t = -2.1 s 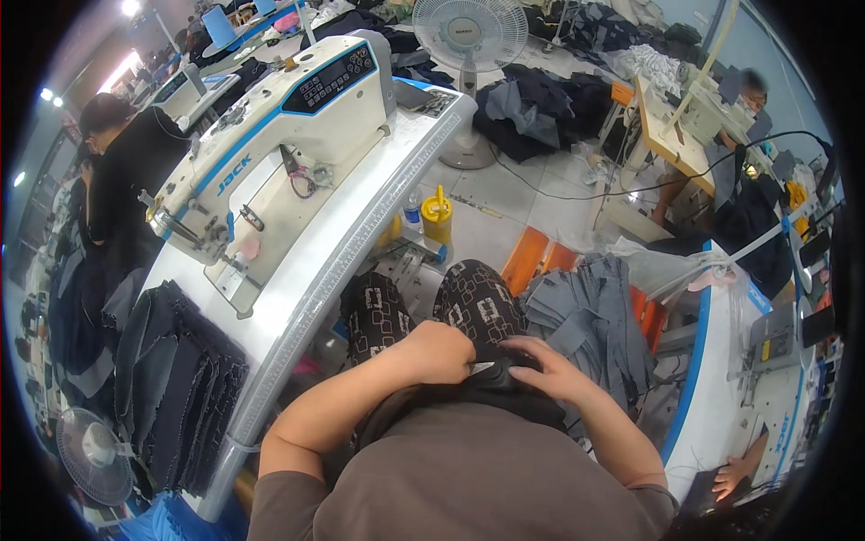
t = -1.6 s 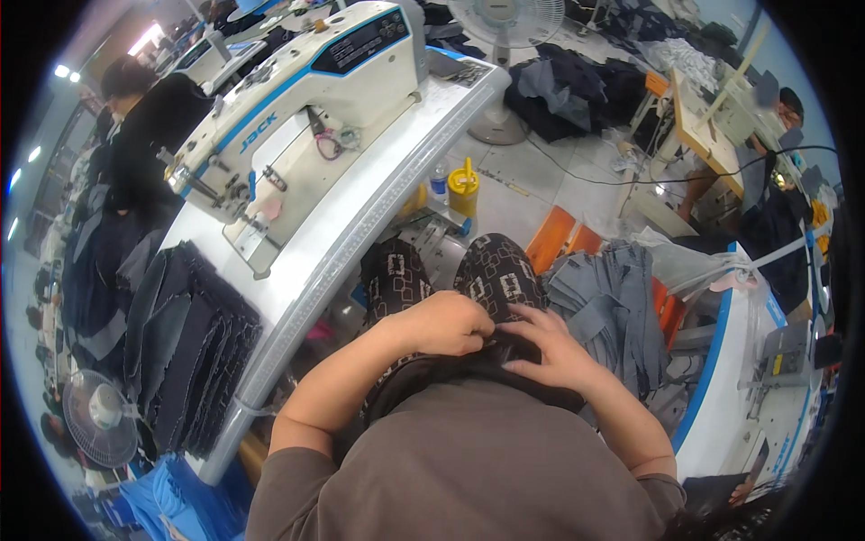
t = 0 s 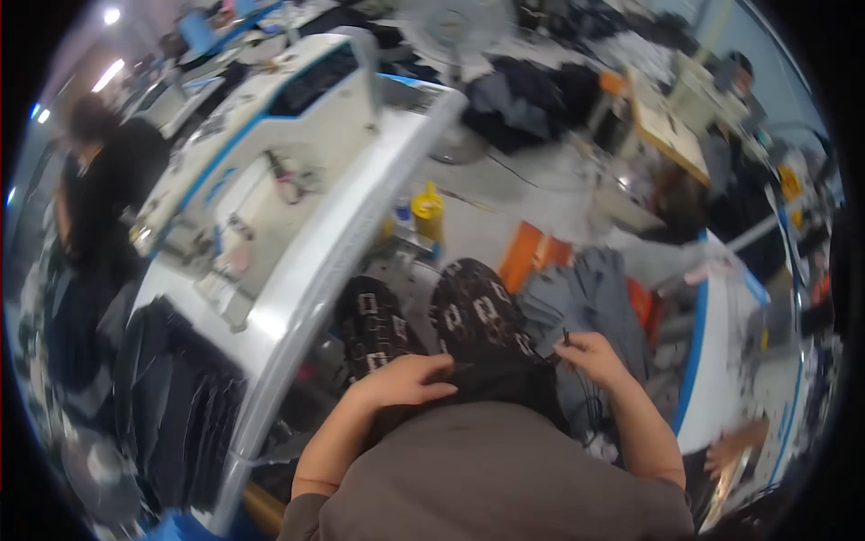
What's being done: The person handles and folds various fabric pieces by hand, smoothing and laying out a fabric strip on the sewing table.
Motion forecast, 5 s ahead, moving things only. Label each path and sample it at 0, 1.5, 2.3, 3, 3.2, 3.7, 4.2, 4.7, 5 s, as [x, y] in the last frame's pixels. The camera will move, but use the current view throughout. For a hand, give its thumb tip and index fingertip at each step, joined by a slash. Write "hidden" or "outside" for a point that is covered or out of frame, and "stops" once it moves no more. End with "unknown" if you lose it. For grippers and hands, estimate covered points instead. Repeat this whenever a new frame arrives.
dark denim strip with grey reverse side: hidden [470, 303] [497, 284] [509, 291] [505, 285] [490, 281] [495, 310] [484, 316] [489, 313]
left hand: [456, 392]/[448, 376] [467, 315]/[454, 254] [469, 299]/[467, 281] [488, 312]/[485, 285] [493, 306]/[496, 288] [483, 280]/[483, 267] [487, 322]/[485, 296] [476, 300]/[482, 294] [487, 292]/[492, 284]
right hand: [554, 352]/[554, 358] [467, 297]/[450, 285] [484, 269]/[477, 262] [512, 293]/[500, 270] [513, 282]/[503, 261] [509, 275]/[499, 252] [493, 292]/[496, 285] [511, 338]/[492, 326] [507, 364]/[493, 351]

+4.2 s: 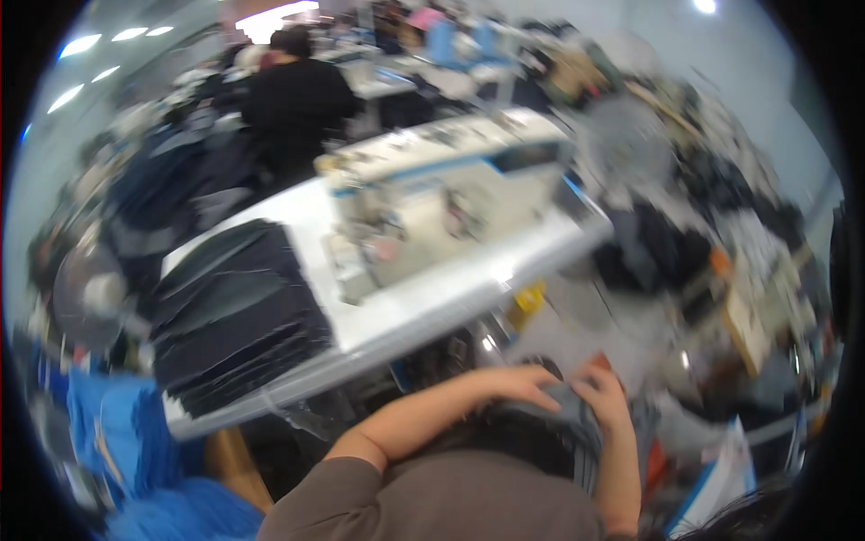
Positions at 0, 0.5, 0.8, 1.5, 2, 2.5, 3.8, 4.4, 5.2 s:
dark denim strip with grey reverse side: [562, 403] [557, 402] [562, 401] [569, 403] [628, 386] [601, 401] [592, 419] [593, 434] [589, 438]
left hand: [554, 408]/[558, 390] [559, 386]/[563, 385] [571, 384]/[574, 381] [574, 383]/[580, 376] [606, 423]/[598, 414] [606, 379]/[600, 376] [589, 412]/[584, 408] [591, 417]/[592, 408] [583, 427]/[583, 420]
right hand: [569, 388]/[572, 385] [568, 428]/[557, 413] [556, 445]/[548, 432] [557, 453]/[555, 437] [642, 369]/[654, 355] [613, 379]/[626, 370] [604, 417]/[618, 410] [599, 423]/[609, 416] [587, 431]/[590, 422]

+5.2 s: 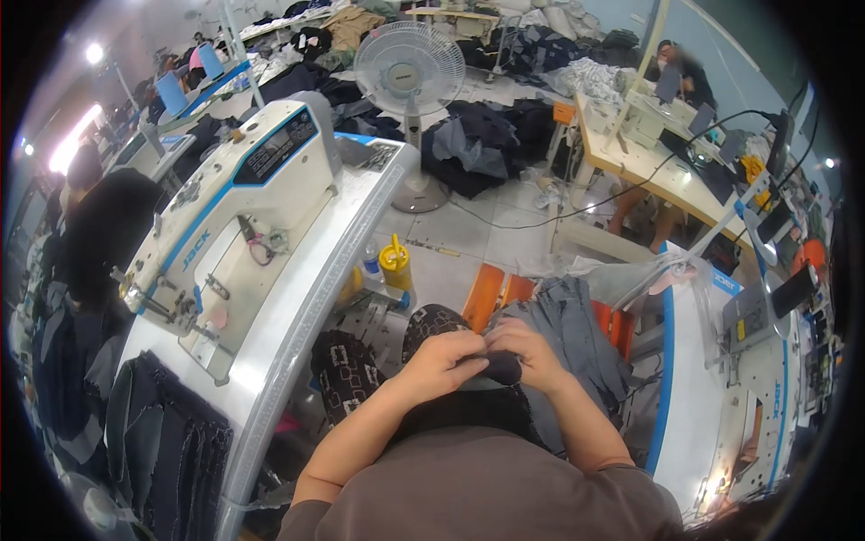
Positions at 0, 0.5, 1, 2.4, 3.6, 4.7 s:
dark denim strip with grey reverse side: [497, 369] [489, 361] [484, 358] [473, 376] [468, 361] [486, 336]
left hand: [482, 364]/[477, 358] [478, 358]/[471, 350] [474, 349]/[476, 345] [459, 366]/[470, 311] [451, 343]/[457, 331] [480, 310]/[474, 308]
right hand: [493, 363]/[490, 352] [494, 359]/[489, 345] [487, 358]/[488, 348] [468, 379]/[453, 360] [488, 409]/[476, 393] [488, 302]/[494, 288]

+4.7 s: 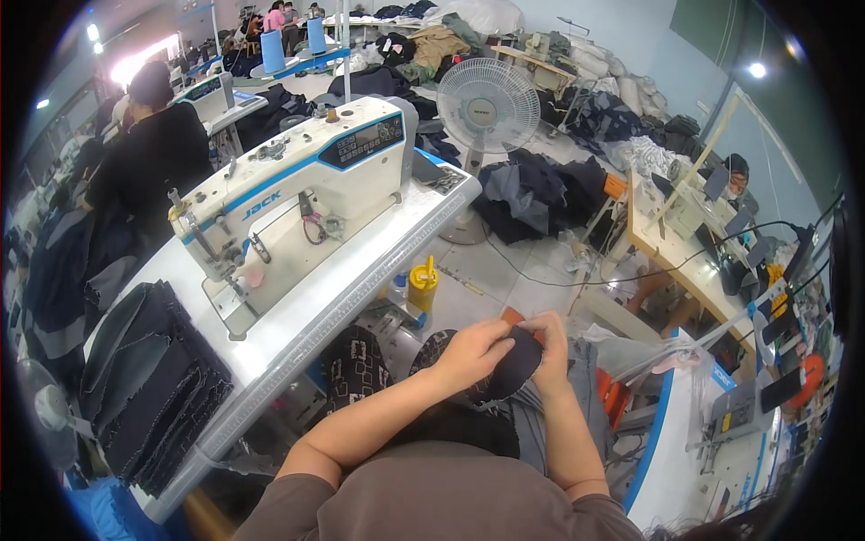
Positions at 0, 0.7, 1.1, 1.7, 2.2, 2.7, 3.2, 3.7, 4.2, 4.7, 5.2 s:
dark denim strip with grey reverse side: [508, 368] [503, 379] [526, 409] [531, 412] [525, 410] [520, 411] [517, 410] [532, 421] [543, 421] stops
left hand: [510, 344]/[504, 340] [503, 361]/[499, 356] [525, 393]/[520, 390] [529, 398]/[522, 395] [519, 396]/[514, 392] [517, 390]/[507, 393] [511, 396]/[500, 394] [526, 402]/[526, 394] [536, 405]/[537, 397] [536, 406]/[534, 401] [537, 399]/[538, 392]
right hand: [519, 339]/[527, 327] [521, 359]/[527, 345] [540, 396]/[544, 384] [544, 402]/[548, 390] [538, 406]/[548, 394] [534, 406]/[540, 392] [535, 403]/[540, 391] [538, 406]/[545, 395] [542, 410]/[543, 399] [547, 417]/[539, 406] [548, 405]/[540, 400]

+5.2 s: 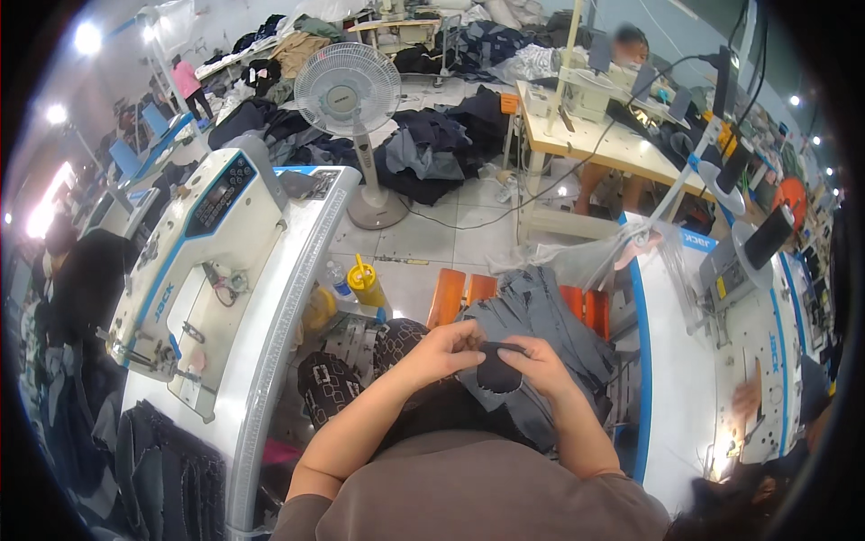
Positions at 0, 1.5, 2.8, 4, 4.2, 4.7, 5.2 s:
dark denim strip with grey reverse side: [496, 373] [510, 322] [500, 337] [452, 318] [459, 336] [439, 347] [418, 332]
left hand: [482, 358]/[481, 351] [427, 358]/[441, 344] [400, 302]/[435, 313] [355, 317]/[355, 308] [381, 335]/[381, 324] [413, 340]/[414, 334] [353, 303]/[360, 300]
right hand: [500, 358]/[491, 356] [578, 272]/[571, 263] [555, 305]/[537, 296] [555, 294]/[550, 292] [544, 316]/[545, 314] [421, 334]/[420, 326] [439, 330]/[444, 327]

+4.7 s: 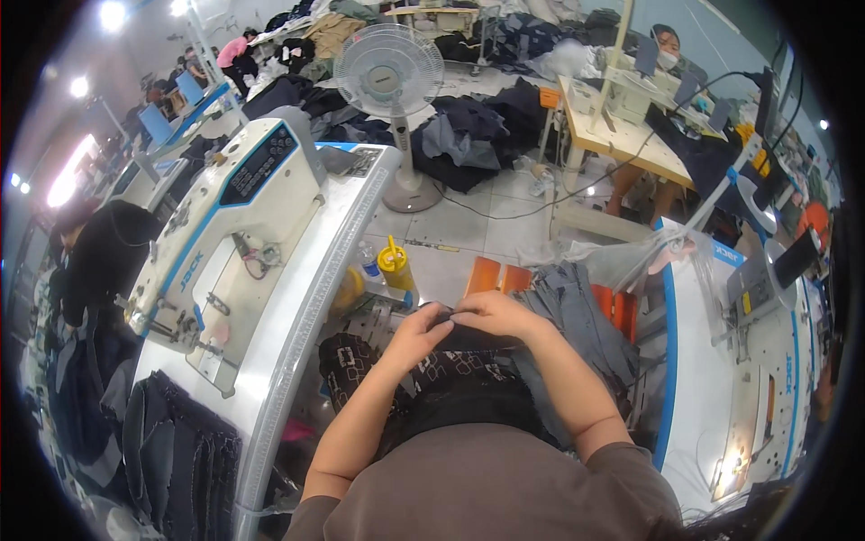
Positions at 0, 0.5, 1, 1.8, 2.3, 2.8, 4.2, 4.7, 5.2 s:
dark denim strip with grey reverse side: [476, 334] [458, 318] [411, 322] [299, 307] [300, 311] [295, 313] [311, 313] [297, 325] [295, 302]
left hand: [450, 325]/[451, 319] [394, 282]/[400, 281] [307, 307]/[314, 305] [309, 342]/[286, 312] [327, 356]/[302, 316] [334, 356]/[312, 317] [336, 318]/[302, 293] [313, 380]/[277, 353] [310, 354]/[280, 326]
right hand: [459, 319]/[458, 311] [479, 317]/[482, 315] [519, 307]/[512, 298] [312, 239]/[317, 231] [317, 242]/[328, 234] [300, 309]/[294, 280] [319, 270]/[322, 241] [307, 277]/[314, 242] [290, 326]/[281, 301]

